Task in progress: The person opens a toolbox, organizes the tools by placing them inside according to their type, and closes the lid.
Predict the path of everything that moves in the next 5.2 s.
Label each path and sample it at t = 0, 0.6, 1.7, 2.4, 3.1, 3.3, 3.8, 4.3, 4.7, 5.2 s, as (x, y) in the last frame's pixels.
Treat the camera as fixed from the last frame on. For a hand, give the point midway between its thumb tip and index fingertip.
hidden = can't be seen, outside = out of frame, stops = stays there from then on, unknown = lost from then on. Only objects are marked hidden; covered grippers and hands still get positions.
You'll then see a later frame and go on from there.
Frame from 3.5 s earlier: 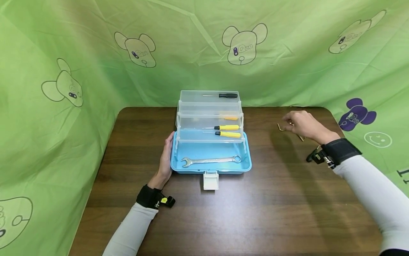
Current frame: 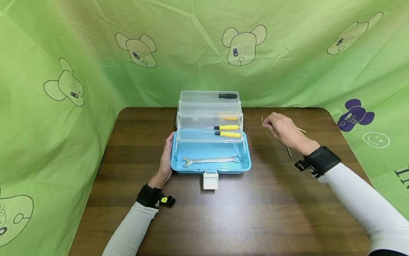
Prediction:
small brass hex key: (263, 124) (252, 115) (221, 107) (218, 111) (221, 113) stops
right hand: (270, 125) (259, 115) (227, 109) (225, 113) (225, 110) (226, 109) (242, 104) (267, 112) (281, 122) (289, 135)

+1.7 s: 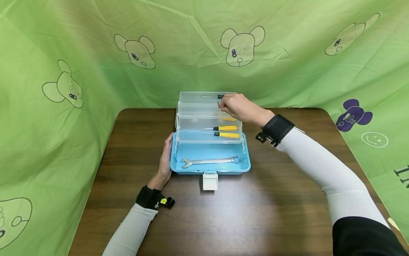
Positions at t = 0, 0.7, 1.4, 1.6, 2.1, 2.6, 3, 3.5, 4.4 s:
right hand: (226, 109) (224, 113) (224, 111) (225, 109) (241, 105) (266, 113) (280, 123) (288, 135) (289, 142)

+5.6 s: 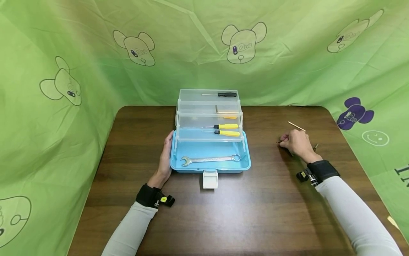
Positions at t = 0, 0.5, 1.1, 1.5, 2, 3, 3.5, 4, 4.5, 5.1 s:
small brass hex key: (281, 143) (278, 137) (269, 125) (255, 115) (239, 106) (219, 110) (220, 110) (221, 110) (227, 109) (227, 109)
right hand: (287, 142) (285, 138) (276, 124) (262, 114) (245, 105) (224, 107) (225, 108) (224, 109) (231, 103) (261, 106)

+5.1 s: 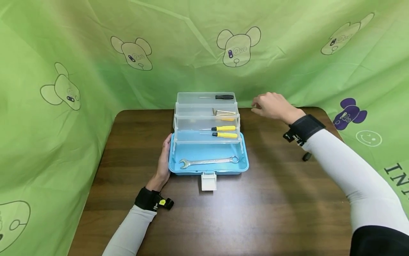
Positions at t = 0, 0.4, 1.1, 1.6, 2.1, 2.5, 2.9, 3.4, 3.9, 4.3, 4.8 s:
black-handled screwdriver: (307, 156) (307, 156) (307, 156) (307, 154) (307, 154) (308, 155) (308, 151) (305, 151) (303, 148) (301, 141) (291, 125)
right hand: (258, 108) (279, 119) (311, 138) (321, 150) (318, 154) (316, 155) (317, 156) (315, 158) (313, 154) (308, 144) (298, 126)

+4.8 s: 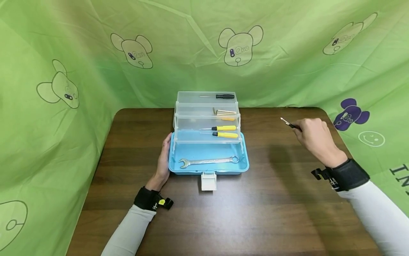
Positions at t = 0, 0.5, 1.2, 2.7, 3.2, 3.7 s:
black-handled screwdriver: (292, 126) (273, 111) (244, 95) (218, 100) (218, 102) (224, 101)
right hand: (299, 126) (286, 114) (255, 97) (224, 99) (224, 98) (235, 93)

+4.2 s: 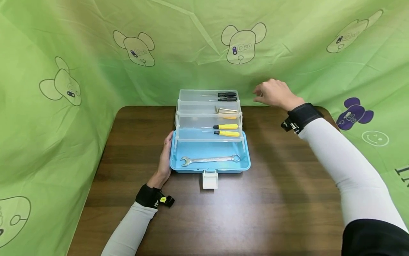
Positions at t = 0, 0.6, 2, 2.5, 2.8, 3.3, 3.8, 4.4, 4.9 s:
long brass hex key: hidden (299, 127) (297, 127) (297, 128) (297, 128) (297, 130) (292, 123) (277, 108) (258, 98)
right hand: (259, 96) (295, 109) (303, 128) (304, 128) (305, 129) (304, 131) (298, 124) (283, 107) (264, 97)

